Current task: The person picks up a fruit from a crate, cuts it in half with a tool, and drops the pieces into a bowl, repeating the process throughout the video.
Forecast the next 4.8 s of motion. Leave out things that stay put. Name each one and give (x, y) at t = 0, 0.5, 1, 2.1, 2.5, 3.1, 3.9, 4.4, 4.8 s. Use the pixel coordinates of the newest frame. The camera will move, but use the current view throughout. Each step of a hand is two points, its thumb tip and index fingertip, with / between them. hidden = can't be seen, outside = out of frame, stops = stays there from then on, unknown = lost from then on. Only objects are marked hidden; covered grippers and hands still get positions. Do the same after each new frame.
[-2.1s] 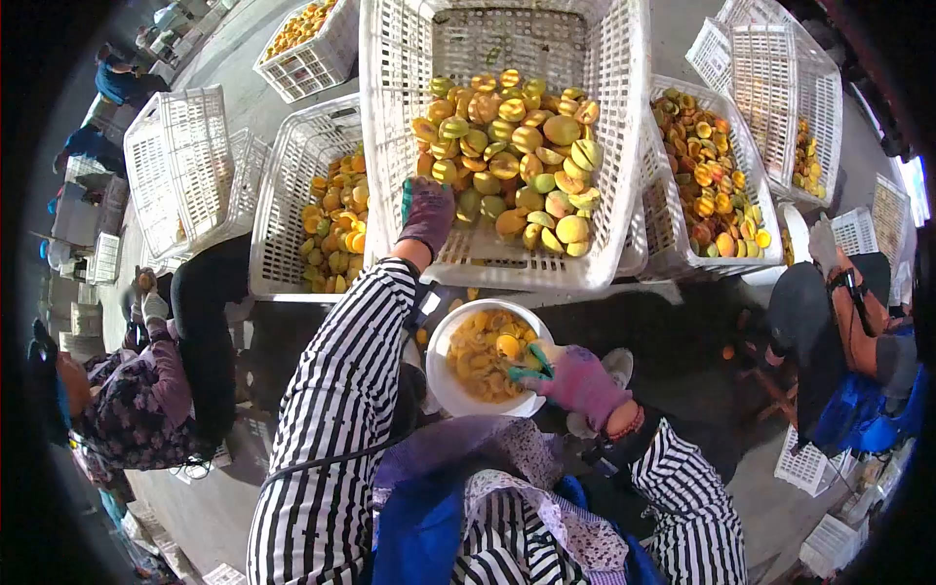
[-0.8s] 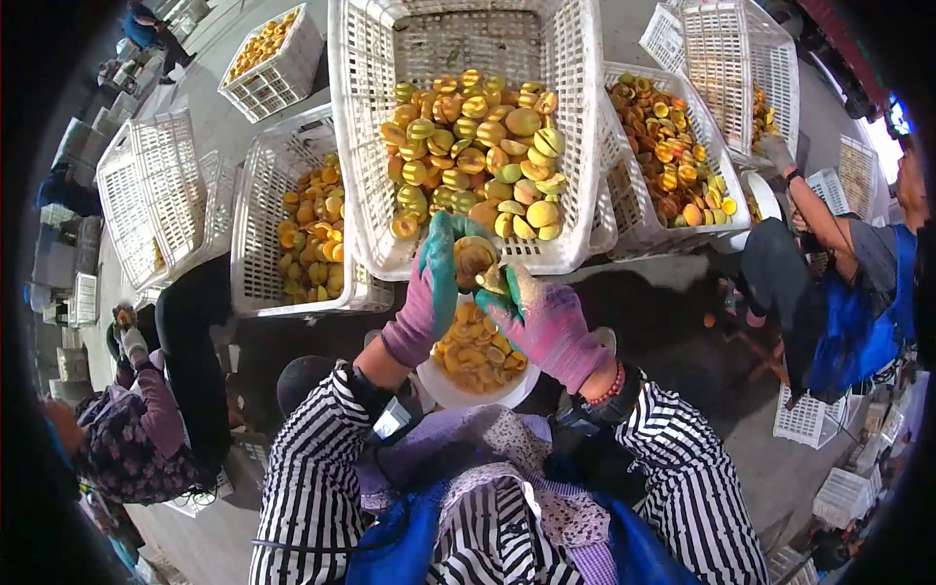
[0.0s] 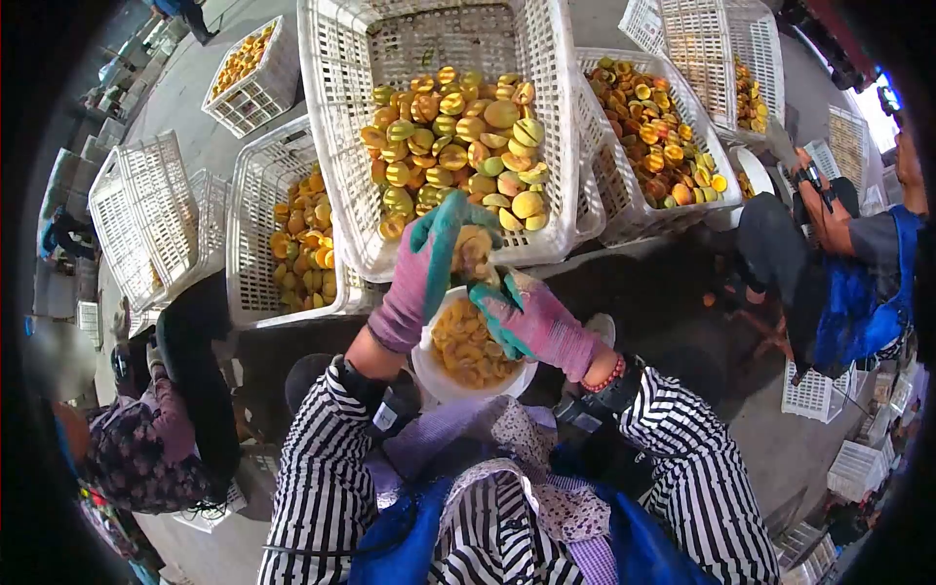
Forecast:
pitting knife with wrapped handle: (487, 273) (466, 331) (485, 349) (505, 285) (492, 260) (483, 263) (480, 321) (463, 366) (485, 343)
yellow peach half: (471, 250) (461, 307) hidden hidden hidden hidden hidden hidden hidden
yellow peach half: (392, 227) (392, 227) (392, 227) (448, 237) (476, 243) (465, 242) (468, 294) (466, 328) (402, 302)
left hand: (477, 239)/(477, 223) (446, 252)/(473, 301) (329, 245)/(321, 242) (442, 225)/(427, 215) (465, 221)/(483, 208) (424, 196)/(481, 219) (444, 256)/(480, 277) (465, 305)/(474, 327) (384, 267)/(408, 286)
right hand: (473, 310)/(484, 297) (470, 346)/(455, 357) (476, 368)/(491, 350) (500, 313)/(516, 275) (482, 284)/(508, 244) (476, 291)/(495, 255) (474, 349)/(462, 340) (477, 364)/(464, 391) (478, 364)/(474, 346)

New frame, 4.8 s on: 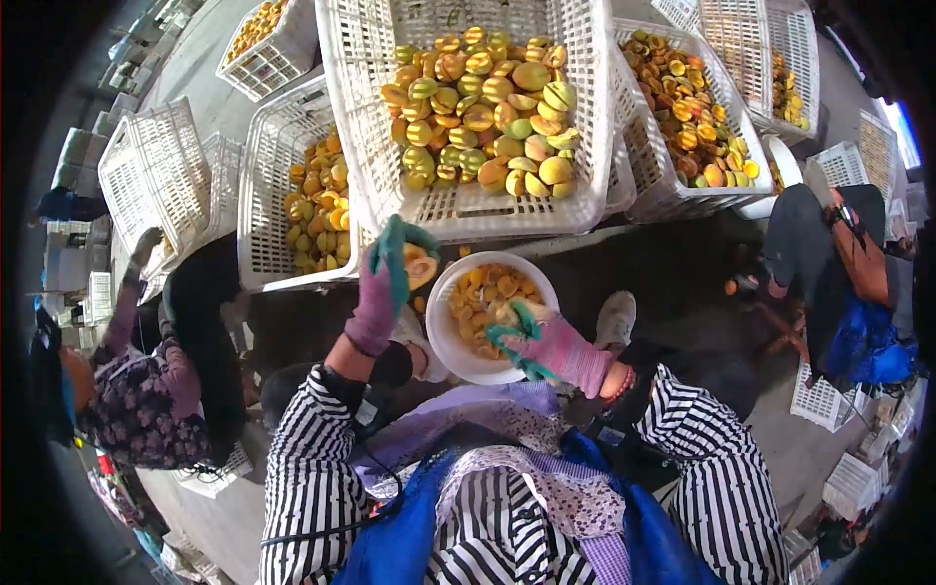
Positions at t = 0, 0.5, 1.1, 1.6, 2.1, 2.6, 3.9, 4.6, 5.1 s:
pitting knife with wrapped handle: (505, 314) (482, 306) (529, 275) (584, 215) (510, 224) (494, 223) (494, 291) (467, 344) (508, 315)
yellow-green peach half: hidden hidden hidden (520, 160) (499, 199) (488, 202) (484, 270) (468, 301) hidden
left hand: (399, 227)/(424, 248) (460, 250)/(470, 263) (525, 177)/(520, 148) (506, 154)/(516, 150) (465, 155)/(518, 177) (457, 167)/(499, 181) (467, 215)/(495, 266) (454, 280)/(479, 276) (324, 191)/(303, 185)
right hand: (496, 338)/(493, 317) (469, 341)/(475, 286) (519, 298)/(529, 263) (573, 232)/(569, 232) (503, 248)/(518, 234) (487, 258)/(486, 231) (512, 314)/(482, 332) (486, 364)/(452, 367) (515, 342)/(528, 316)

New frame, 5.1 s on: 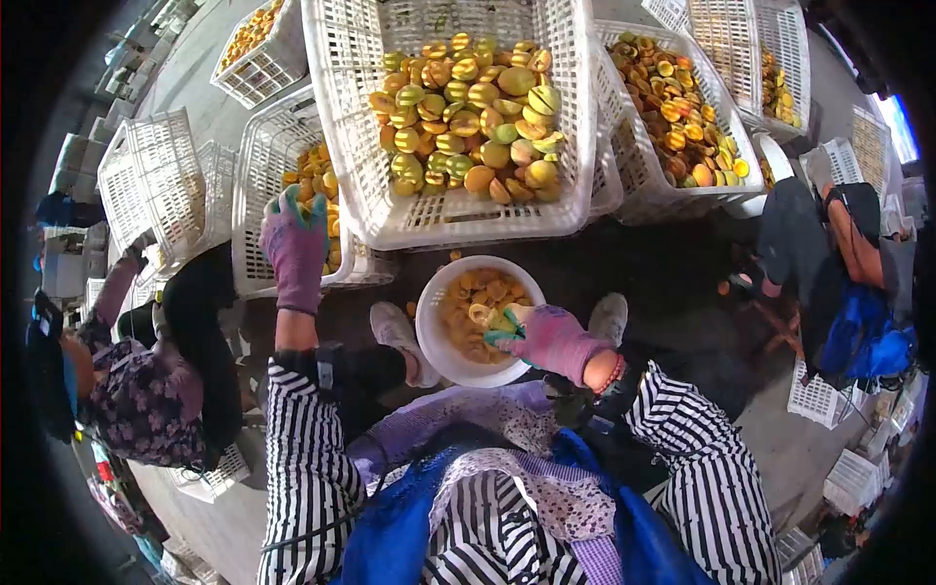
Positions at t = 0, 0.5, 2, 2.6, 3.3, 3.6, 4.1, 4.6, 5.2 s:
pitting knife with wrapped handle: (494, 317) (536, 284) (486, 238) (484, 266) (504, 334) (509, 324) (538, 262) (509, 212) (476, 219)
yellow-orange peach half: hidden hidden (468, 212) (474, 234) hidden hidden hidden hidden hidden
orange peach half: hidden hidden hidden hidden hidden hidden hidden (481, 194) (458, 190)
left hand: (313, 199)/(293, 192) (513, 196)/(496, 176) (442, 179)/(486, 192) (445, 192)/(485, 225) (338, 220)/(343, 211) (431, 164)/(411, 143) (481, 150)/(473, 151) (448, 149)/(504, 158) (431, 170)/(455, 164)
right hand: (500, 344)/(514, 318) (533, 307)/(546, 278) (469, 264)/(468, 255) (481, 300)/(465, 261) (493, 357)/(515, 338) (506, 345)/(526, 324) (530, 290)/(547, 270) (503, 236)/(516, 208) (462, 259)/(470, 234)

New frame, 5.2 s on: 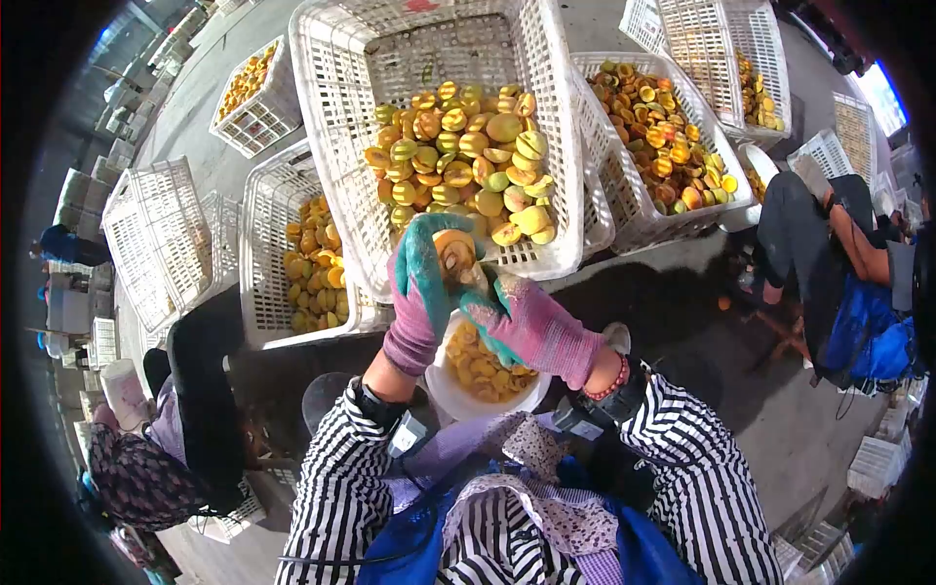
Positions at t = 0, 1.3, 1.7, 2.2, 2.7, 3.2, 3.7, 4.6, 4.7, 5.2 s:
pitting knife with wrapped handle: (474, 278) (437, 404) (496, 366) (554, 287) (550, 242) (467, 266) (461, 289) (466, 344) (457, 374) (499, 375)
orange peach half: (455, 253) (440, 363) hidden hidden hidden hidden hidden hidden hidden hidden
orange peach half: hidden (499, 239) (499, 239) (510, 227) (506, 251) (444, 250) (442, 269) (452, 328) (449, 356) hidden
left hand: (429, 238)/(451, 226) (425, 331)/(453, 343) (400, 235)/(383, 219) (516, 239)/(495, 214) (504, 270)/(517, 223) (403, 223)/(459, 221) (410, 232)/(458, 241) (427, 272)/(472, 310) (430, 302)/(466, 323) (326, 275)/(314, 273)
right hand: (464, 316)/(470, 291) (457, 391)/(458, 432) (490, 379)/(507, 368) (548, 303)/(544, 300) (525, 266)/(516, 255) (461, 296)/(489, 263) (455, 318)/(469, 292) (469, 363)/(448, 353) (471, 361)/(446, 363) (497, 395)/(517, 379)

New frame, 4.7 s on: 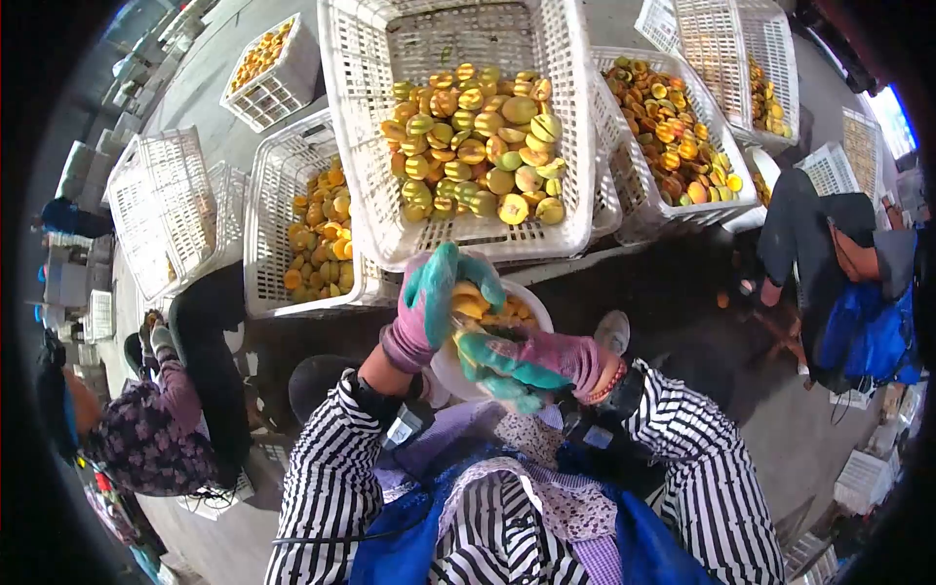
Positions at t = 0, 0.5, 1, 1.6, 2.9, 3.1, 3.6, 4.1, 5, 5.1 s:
pitting knife with wrapped handle: (467, 335) (504, 347) (552, 272) (523, 239) (476, 323) (473, 355) (518, 328) (550, 283) (500, 250) (496, 252)
yellow-orange peach half: (513, 209) (513, 209) (513, 210) (513, 212) (486, 301) (484, 331) hidden hidden hidden hidden
green peach half: (499, 180) (499, 180) (499, 180) (499, 180) (499, 180) (499, 180) (499, 180) (510, 164) (484, 221) (478, 226)
left hand: (450, 251)/(481, 281) (336, 238)/(323, 236) (521, 213)/(496, 194) (489, 194)/(518, 192) (479, 276)/(495, 304) (475, 310)/(492, 331) (328, 219)/(314, 212) (514, 172)/(508, 154) (447, 188)/(500, 188) (442, 192)/(493, 197)
right hand: (482, 322)/(456, 325) (502, 367)/(521, 353) (545, 291)/(554, 275) (514, 264)/(525, 267) (490, 340)/(462, 344) (488, 357)/(469, 384) (517, 350)/(533, 337) (547, 299)/(557, 281) (491, 278)/(503, 265) (485, 279)/(496, 261)

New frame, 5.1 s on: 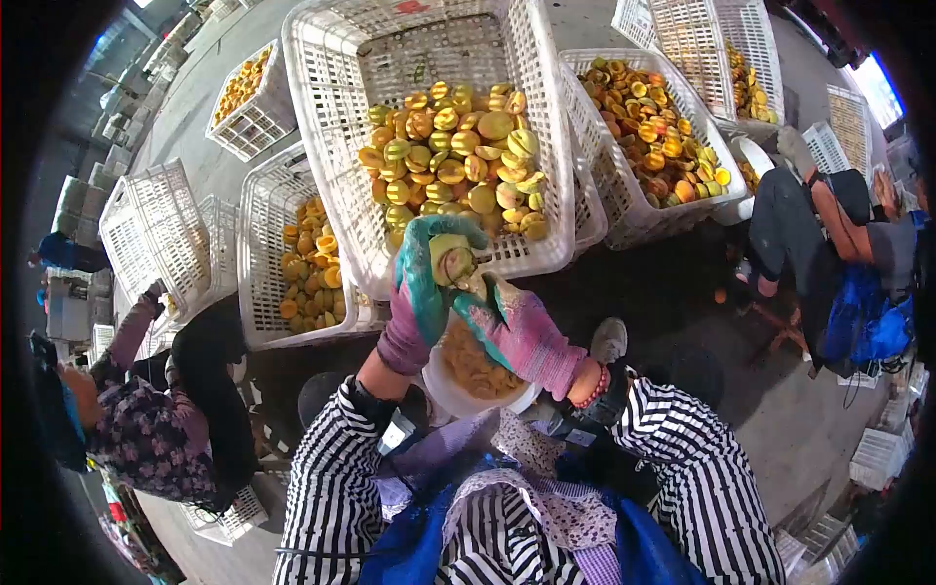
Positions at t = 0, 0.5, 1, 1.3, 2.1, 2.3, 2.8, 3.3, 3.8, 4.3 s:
pitting knife with wrapped handle: (472, 282) (458, 288) (456, 314) (454, 357) (512, 350) (530, 323) (546, 301) (556, 232) (466, 255) (454, 264)
green peach half: (450, 259) (441, 266) (444, 289) (455, 322) hidden hidden hidden hidden hidden hidden
left hand: (409, 232)/(463, 229) (408, 246)/(448, 238) (402, 256)/(453, 272) (449, 300)/(473, 300) (358, 255)/(345, 233) (517, 239)/(534, 225) (524, 231)/(538, 213) (503, 248)/(522, 241) (416, 209)/(457, 207) (390, 211)/(451, 230)
right hand: (462, 310)/(474, 290) (452, 318)/(453, 301) (475, 321)/(445, 324) (472, 359)/(452, 382) (508, 369)/(510, 360) (527, 349)/(518, 333) (542, 324)/(529, 310) (533, 258)/(548, 231) (459, 282)/(489, 262) (447, 299)/(473, 263)

